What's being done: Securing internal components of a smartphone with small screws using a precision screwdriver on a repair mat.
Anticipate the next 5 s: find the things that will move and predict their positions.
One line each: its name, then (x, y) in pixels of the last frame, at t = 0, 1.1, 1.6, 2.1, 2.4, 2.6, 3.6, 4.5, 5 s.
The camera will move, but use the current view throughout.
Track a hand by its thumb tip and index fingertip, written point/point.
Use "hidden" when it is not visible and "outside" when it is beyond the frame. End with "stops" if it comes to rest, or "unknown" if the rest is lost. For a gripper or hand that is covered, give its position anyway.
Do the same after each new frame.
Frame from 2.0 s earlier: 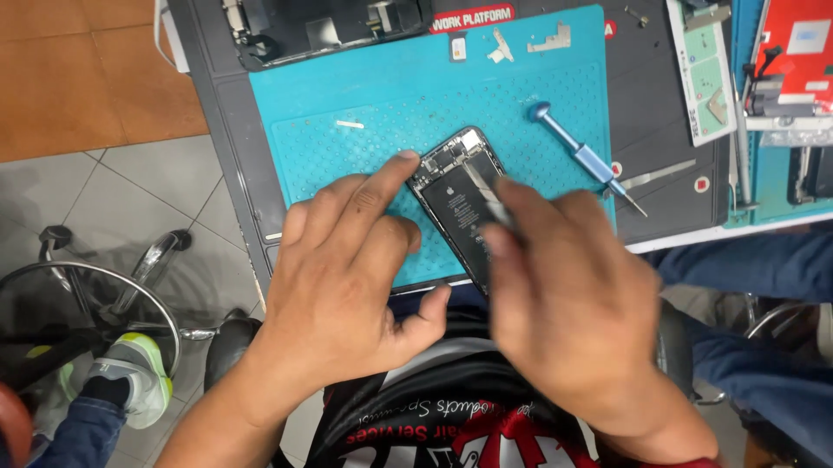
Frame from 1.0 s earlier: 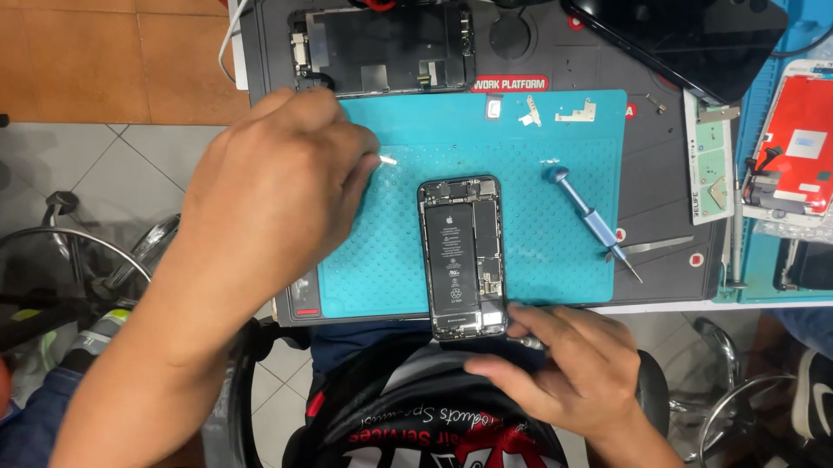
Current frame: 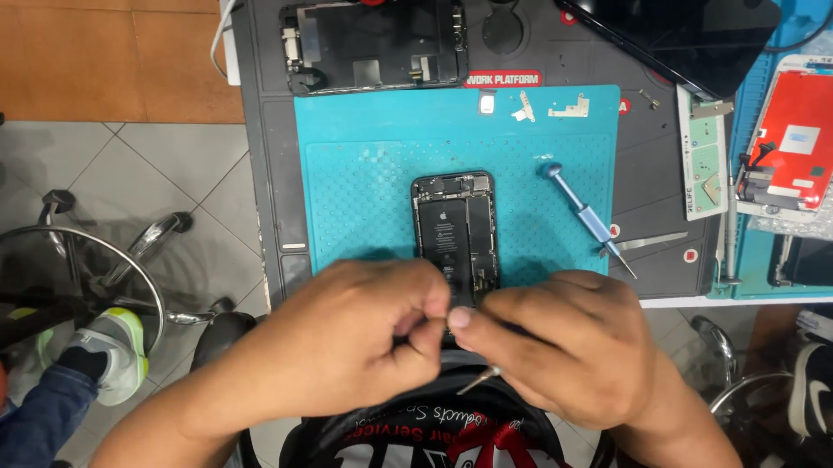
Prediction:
black and silver precision screwdriver: (489, 373) (479, 320) (453, 214) (447, 207) (448, 204) (458, 193) (492, 146) (479, 127) (524, 201)
small thin metal bracket: hidden (445, 292) hidden hidden hidden hidden (443, 196) stops
left hand: (432, 326)/(432, 319) (430, 295)/(416, 310) (392, 229)/(395, 221) (411, 235)/(402, 211) (422, 237)/(415, 201) (425, 235)/(418, 194) (429, 240)/(419, 198) (428, 240)/(416, 200) (423, 221)/(415, 197)
right hand: (493, 354)/(459, 317) (467, 318)/(469, 289) (458, 213)/(453, 192) (449, 206)/(440, 193) (447, 203)/(442, 201) (455, 201)/(449, 189) (501, 151)/(539, 94) (493, 125)/(524, 71) (545, 196)/(590, 137)

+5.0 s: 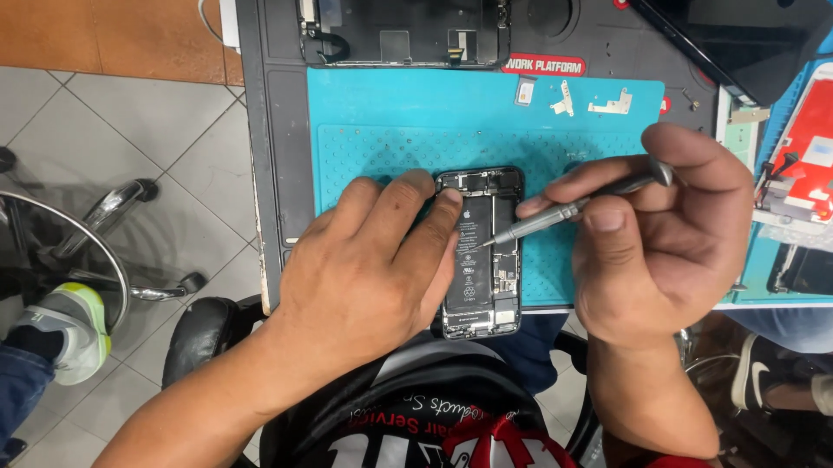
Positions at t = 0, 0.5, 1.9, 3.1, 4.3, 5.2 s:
black and silver precision screwdriver: (575, 208) (572, 202) (560, 171) (521, 203) (538, 153) (500, 144)
small thin metal bracket: (475, 194) (477, 193) (473, 192) (471, 192) (465, 195) (456, 201)
left hand: (453, 220)/(448, 193) (440, 231)/(450, 194) (441, 229)/(449, 195) (444, 231)/(451, 193) (445, 241)/(444, 205) (404, 196)/(393, 201)
right hand: (605, 206)/(659, 143) (598, 201)/(653, 147) (574, 167)/(661, 150) (516, 227)/(563, 210) (543, 150)/(617, 160) (517, 161)/(580, 139)

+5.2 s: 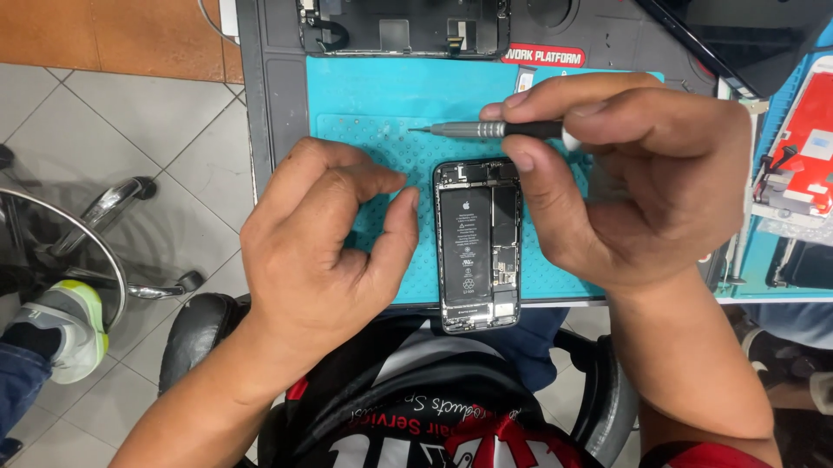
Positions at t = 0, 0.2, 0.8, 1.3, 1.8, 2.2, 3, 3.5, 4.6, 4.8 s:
black and silver precision screwdriver: (500, 130) (512, 132) (541, 176) (533, 189) (525, 184) (516, 184) (481, 208) (485, 196) (486, 206) (501, 195)
left hand: (404, 184)/(393, 189) (404, 183)/(396, 183) (410, 179)/(403, 176) (410, 179)/(407, 178) (410, 188)/(413, 167) (408, 188)/(414, 168) (439, 215)/(425, 172) (439, 219)/(428, 176) (432, 212)/(434, 173) (437, 212)/(440, 169)
right hand: (517, 148)/(581, 123) (538, 141)/(607, 120) (568, 174)/(673, 178) (565, 198)/(650, 192) (539, 201)/(616, 182) (536, 202)/(591, 182) (455, 239)/(504, 227) (513, 200)/(521, 184) (529, 204)/(522, 199) (540, 200)/(539, 193)

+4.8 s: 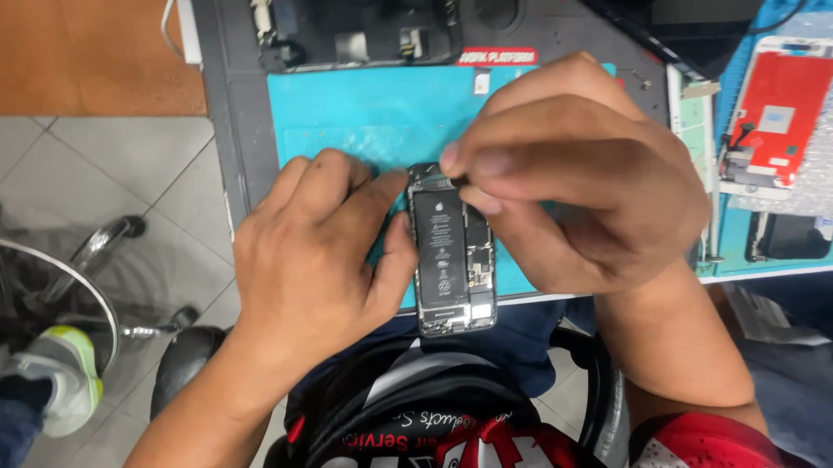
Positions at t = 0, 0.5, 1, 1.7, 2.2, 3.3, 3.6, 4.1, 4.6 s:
black and silver precision screwdriver: (449, 182) (627, 212) (652, 195) (710, 178) (560, 204) (614, 137) (570, 131) (561, 124) (555, 124)
blue precision screwdriver: hidden (569, 186) (625, 155) (686, 136) (696, 161) stops
left hand: (401, 212)/(401, 171) (425, 218)/(432, 185) (453, 245)/(454, 181) (449, 230)/(464, 173) (421, 219)/(443, 173) (431, 226)/(445, 171) (433, 230)/(448, 175) (435, 233)/(450, 181) (438, 234)/(452, 180)
right hand: (487, 183)/(484, 176) (586, 216)/(619, 196) (628, 192)/(650, 184) (684, 175)/(716, 188) (547, 200)/(523, 173) (618, 138)/(588, 123) (546, 137)/(519, 149) (527, 133)/(505, 159) (526, 136)/(506, 159)

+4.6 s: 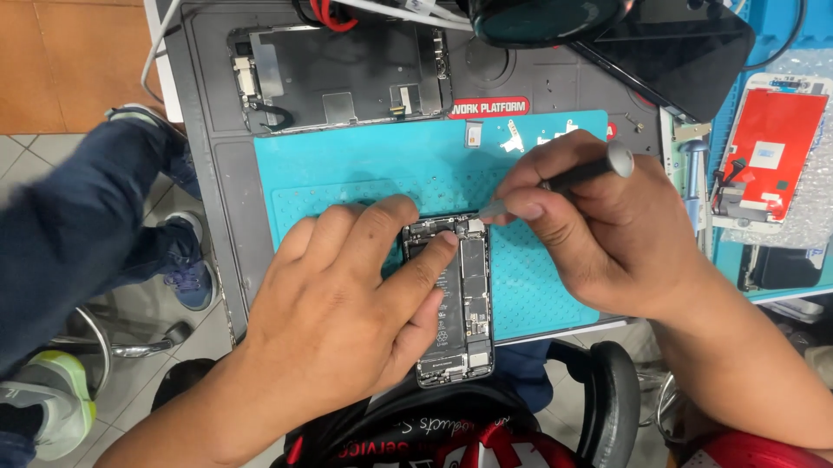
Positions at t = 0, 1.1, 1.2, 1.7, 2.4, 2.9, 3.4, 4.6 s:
opened smartphone body: (450, 299) (458, 305) (458, 305) (458, 305) (458, 305) (458, 305) (469, 360) (451, 307)
black and silver precision screwdriver: (553, 185) (619, 323) (618, 327) (608, 331) (605, 334) (602, 335) (604, 343) (529, 216)
left hand: (436, 290)/(448, 235) (434, 228)/(421, 253) (419, 240)/(414, 261) (391, 230)/(399, 288) (412, 262)/(423, 269) (412, 251)/(434, 272) (436, 249)/(450, 278) (460, 408)/(430, 245)
right hand: (524, 199)/(503, 214) (604, 336)/(579, 290) (604, 337)/(577, 294) (593, 340)/(572, 299) (586, 342)/(568, 299) (583, 342)/(565, 300) (578, 353)/(562, 308) (486, 235)/(494, 219)

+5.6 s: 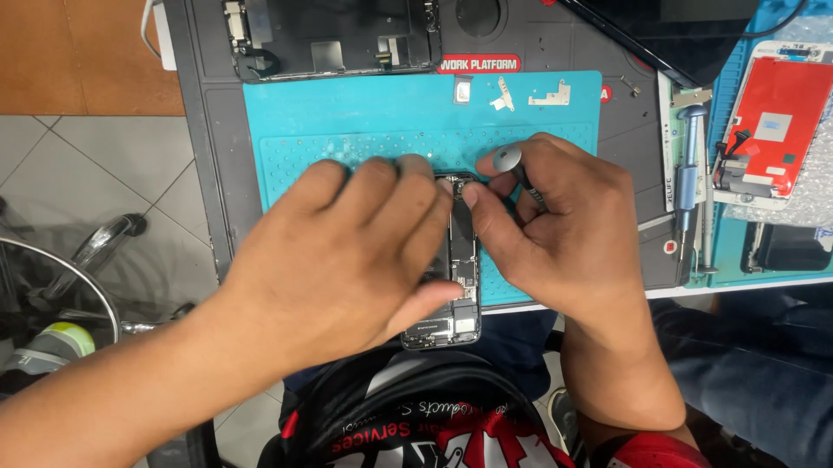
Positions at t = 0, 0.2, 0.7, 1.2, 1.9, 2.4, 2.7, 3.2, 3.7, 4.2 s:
black and silver precision screwdriver: (521, 175) (518, 176) (518, 177) (518, 179) (516, 175) (518, 178) (516, 175) (513, 173) (505, 174) (478, 182)
left hand: (467, 295)/(419, 189) (432, 277)/(419, 189) (450, 265)/(431, 186) (431, 271)/(436, 188) (426, 253)/(429, 185) (438, 256)/(444, 178) (432, 268)/(438, 180) (392, 254)/(409, 204) (391, 247)/(415, 200) (416, 261)/(430, 199)
right hand: (471, 189)/(497, 197) (471, 189)/(485, 186) (469, 190)/(485, 184) (472, 191)/(492, 190) (471, 189)/(488, 190) (474, 190)/(497, 190) (471, 187)/(497, 191) (450, 179)/(482, 177) (449, 178)/(492, 193) (455, 182)/(475, 172)

